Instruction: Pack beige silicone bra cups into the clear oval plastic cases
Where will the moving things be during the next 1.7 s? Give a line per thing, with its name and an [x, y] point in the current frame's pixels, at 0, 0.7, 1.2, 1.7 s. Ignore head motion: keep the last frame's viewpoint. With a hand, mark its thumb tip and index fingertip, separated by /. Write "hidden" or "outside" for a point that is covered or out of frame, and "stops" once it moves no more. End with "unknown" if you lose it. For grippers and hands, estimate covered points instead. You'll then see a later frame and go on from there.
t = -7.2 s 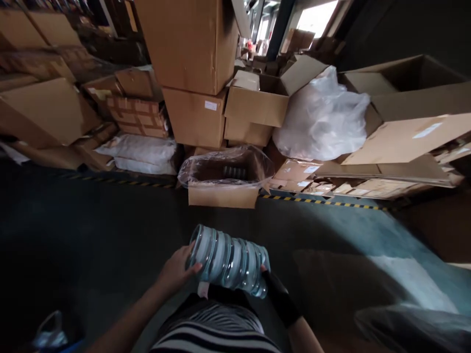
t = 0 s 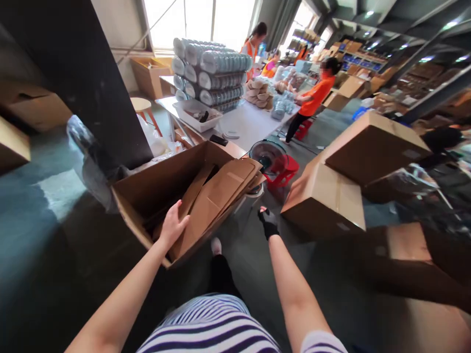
bunch of brown cardboard strips: [216, 201] [228, 179] [212, 173] [212, 175]
left hand: [186, 216]/[180, 202] [220, 203]/[217, 194] [204, 186]/[203, 181] [207, 186]/[207, 181]

